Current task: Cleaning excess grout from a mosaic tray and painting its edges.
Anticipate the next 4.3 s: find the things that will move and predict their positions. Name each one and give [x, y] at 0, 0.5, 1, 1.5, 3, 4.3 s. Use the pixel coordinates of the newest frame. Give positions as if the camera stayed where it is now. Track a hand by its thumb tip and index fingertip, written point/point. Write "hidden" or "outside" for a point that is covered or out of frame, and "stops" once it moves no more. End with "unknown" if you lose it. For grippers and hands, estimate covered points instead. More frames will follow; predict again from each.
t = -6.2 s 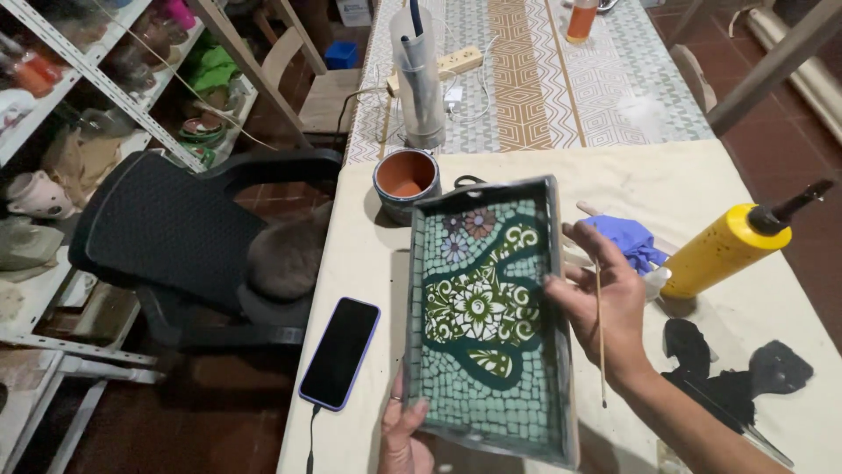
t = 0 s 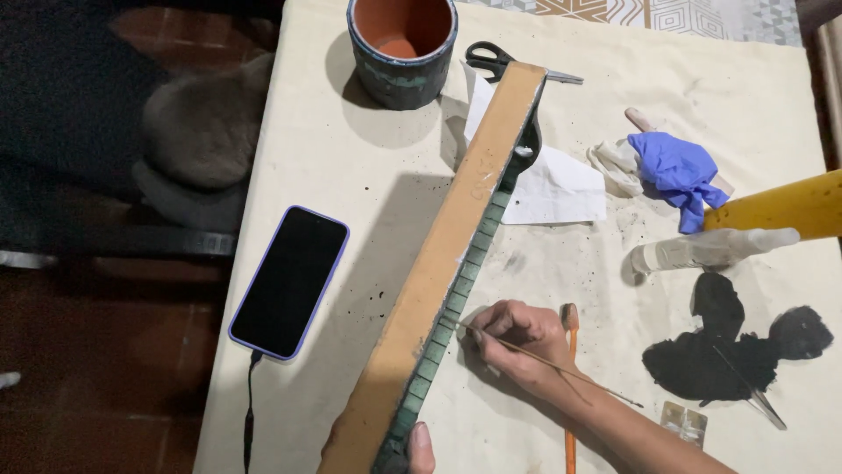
thin wooden stick: [550, 366] [543, 361] [533, 368] [535, 369] [540, 368] [537, 383]
right hand: [479, 343]/[497, 350] [477, 345]/[498, 353] [469, 363]/[491, 368] [467, 359]/[490, 364] [472, 360]/[489, 364] [456, 365]/[490, 373]

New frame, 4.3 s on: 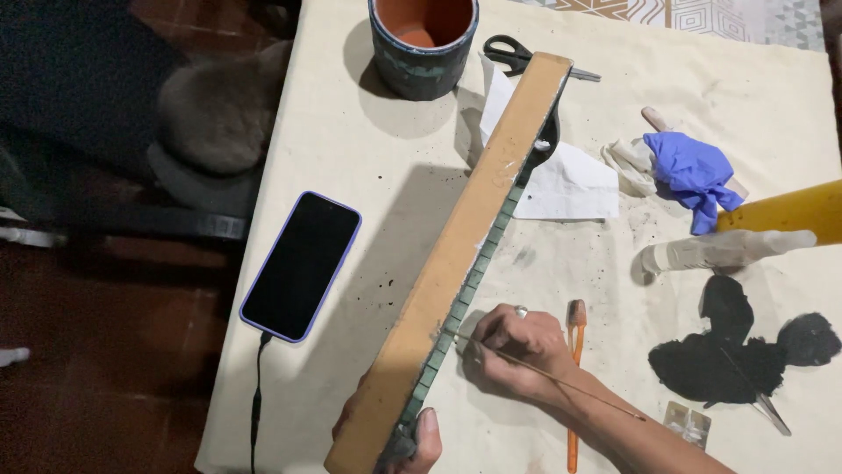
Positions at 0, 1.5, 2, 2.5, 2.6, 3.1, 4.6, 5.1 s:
green mosaic wooden tray: [458, 266] hidden hidden [458, 238] [460, 240] [455, 253] [450, 245] hidden
thin wooden stick: [549, 375] [543, 416] [525, 451] [520, 447] [519, 447] [510, 449] [502, 458] [503, 456]
right hand: [467, 355]/[502, 364] [463, 388]/[493, 393] [450, 417]/[467, 426] [454, 411]/[474, 420] [452, 406]/[476, 418] [451, 401]/[473, 417] [442, 426]/[466, 430] [434, 429]/[460, 435]

